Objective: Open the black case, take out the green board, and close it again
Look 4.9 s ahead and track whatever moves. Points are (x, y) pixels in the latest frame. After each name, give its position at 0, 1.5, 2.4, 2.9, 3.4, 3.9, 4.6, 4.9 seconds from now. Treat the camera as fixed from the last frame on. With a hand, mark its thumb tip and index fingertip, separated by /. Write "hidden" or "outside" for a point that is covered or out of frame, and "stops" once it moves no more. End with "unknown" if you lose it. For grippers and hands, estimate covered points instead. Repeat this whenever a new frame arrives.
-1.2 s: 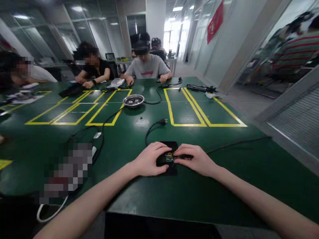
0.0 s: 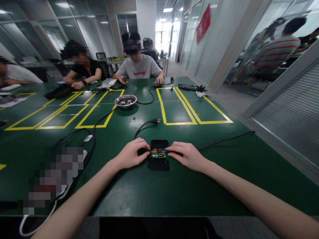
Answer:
black hollow case cover: (159, 143) (159, 143) (162, 147) (162, 147) (162, 147) (162, 147) (164, 154) (164, 154)
black flat case base: (159, 165) (160, 159) stops
left hand: (148, 153)/(150, 153) (149, 156)/(152, 156) (154, 162)/(159, 142) (154, 161)/(159, 142) (154, 161)/(159, 142) (155, 161)/(159, 142) (155, 157)/(156, 153) (156, 155)/(157, 153)
right hand: (168, 153)/(164, 152) (169, 159)/(170, 156) (170, 149)/(164, 141) (169, 149)/(161, 143) (170, 148)/(161, 142) (170, 148)/(161, 143) (167, 162)/(161, 152) (167, 159)/(162, 152)

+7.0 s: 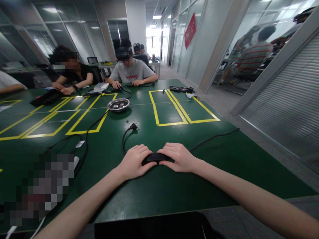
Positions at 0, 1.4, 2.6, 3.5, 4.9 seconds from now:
black hollow case cover: (156, 157) (206, 113) (210, 120) (205, 120) (165, 141)
black flat case base: (156, 161) (206, 116) (210, 123) (205, 122) (168, 154)
left hand: (157, 163)/(153, 157) (148, 155)/(152, 151) (149, 157)/(153, 154) (149, 157)/(152, 155) (150, 160)/(154, 150)
right hand: (159, 163)/(157, 157) (201, 115)/(206, 106) (206, 122)/(211, 116) (205, 121)/(207, 117) (172, 153)/(165, 145)

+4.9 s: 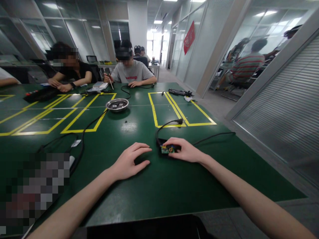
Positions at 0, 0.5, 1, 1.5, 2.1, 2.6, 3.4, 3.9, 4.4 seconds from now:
green circuit board with attached black power cord: (167, 149) (163, 154) (162, 159) (157, 159) (154, 166) (155, 167) (157, 162) stops
black hollow case cover: (163, 142) (152, 151) (155, 148) (154, 146) (154, 146) (154, 146) (154, 146) (153, 145) (152, 149)
black flat case base: (166, 155) (159, 165) stops
left hand: (148, 161)/(152, 152) (151, 171)/(151, 151) (147, 172)/(152, 153) (146, 166)/(148, 153) (141, 166)/(142, 166) (142, 170)/(143, 172) (141, 154)/(147, 149) (144, 155)/(151, 146) (149, 169)/(152, 146)
right hand: (169, 154)/(163, 147) (164, 158)/(161, 150) (167, 164)/(162, 156) (161, 159)/(156, 155) (161, 169)/(155, 162) (163, 167)/(158, 164) (166, 147)/(160, 139) (164, 153)/(153, 143) (163, 154)/(156, 151)

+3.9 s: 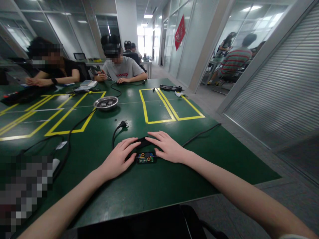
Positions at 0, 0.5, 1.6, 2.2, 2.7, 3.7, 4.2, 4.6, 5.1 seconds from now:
black hollow case cover: (144, 142) (143, 146) (147, 149) (147, 149) (146, 156) (142, 153) (144, 153) (145, 155) (145, 152)
black flat case base: (146, 161) (146, 161) (146, 161) (146, 161) (145, 160) (142, 156) (143, 156) (143, 158) (143, 155)
left hand: (134, 153)/(141, 143) (140, 166)/(142, 143) (139, 164)/(145, 144) (140, 164)/(146, 145) (140, 164)/(141, 159) (144, 159)/(142, 153) (143, 158)/(139, 154) (144, 162)/(145, 155) (142, 158)/(145, 150)
right hand: (155, 149)/(144, 139) (154, 150)/(147, 148) (155, 150)/(150, 147) (154, 151)/(152, 150) (154, 158)/(157, 157) (151, 158)/(146, 159) (150, 157)/(148, 152) (149, 161)/(147, 154) (149, 155)/(145, 151)

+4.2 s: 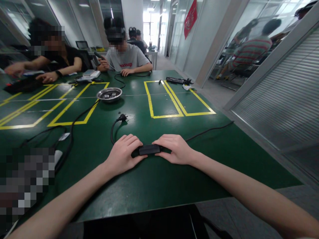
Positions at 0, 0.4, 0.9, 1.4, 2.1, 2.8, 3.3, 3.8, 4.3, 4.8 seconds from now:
black hollow case cover: (149, 149) (150, 150) (149, 148) (151, 149) (149, 149) (151, 149) (151, 149) (159, 131) (210, 111) (207, 111)
black flat case base: (150, 153) (149, 155) (150, 152) (151, 154) (149, 154) (151, 154) (151, 153) (160, 135) (210, 114) (207, 113)
left hand: (147, 154)/(143, 150) (148, 158)/(149, 150) (147, 154)/(149, 146) (146, 156)/(150, 145) (144, 155)/(146, 145) (145, 156)/(145, 149) (145, 156)/(145, 149) (145, 153)/(148, 135) (145, 155)/(150, 146) (145, 155)/(150, 147)
right hand: (155, 153)/(152, 148) (154, 157)/(152, 150) (153, 151)/(149, 146) (154, 157)/(151, 149) (155, 154)/(151, 150) (157, 156)/(156, 147) (155, 156)/(153, 147) (162, 136)/(159, 130) (205, 113)/(210, 110) (201, 113)/(205, 111)

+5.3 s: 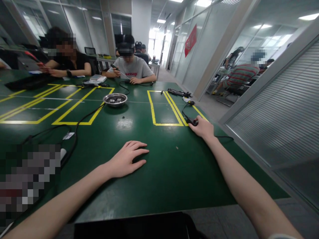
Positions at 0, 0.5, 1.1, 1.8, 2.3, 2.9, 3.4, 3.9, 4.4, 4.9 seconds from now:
green circuit board with attached black power cord: hidden hidden (195, 124) (195, 121) (198, 122) (197, 123) (164, 142) (159, 153) (157, 148) (167, 132)
black hollow case cover: (194, 122) (194, 121) (192, 122) (193, 121) (193, 121) (186, 126) (147, 138) (138, 148) (141, 155) (140, 143)
black flat case base: (194, 125) (195, 125) hidden hidden hidden hidden (155, 139) (148, 149) (140, 154) (140, 154)
left hand: (145, 161)/(151, 154) (145, 161)/(151, 154) (146, 162)/(151, 154) (146, 162)/(150, 154) (146, 161)/(151, 154) (146, 163)/(151, 154) (144, 155)/(148, 147) (137, 152)/(145, 145) (143, 157)/(143, 152) (139, 150)/(133, 147)
right hand: (190, 123)/(194, 122) (191, 123)/(196, 122) (203, 121)/(206, 115) (188, 122)/(200, 113) (190, 122)/(196, 121) (189, 123)/(192, 123) (158, 147)/(158, 142) (154, 160)/(150, 151) (156, 153)/(148, 141) (170, 135)/(164, 128)

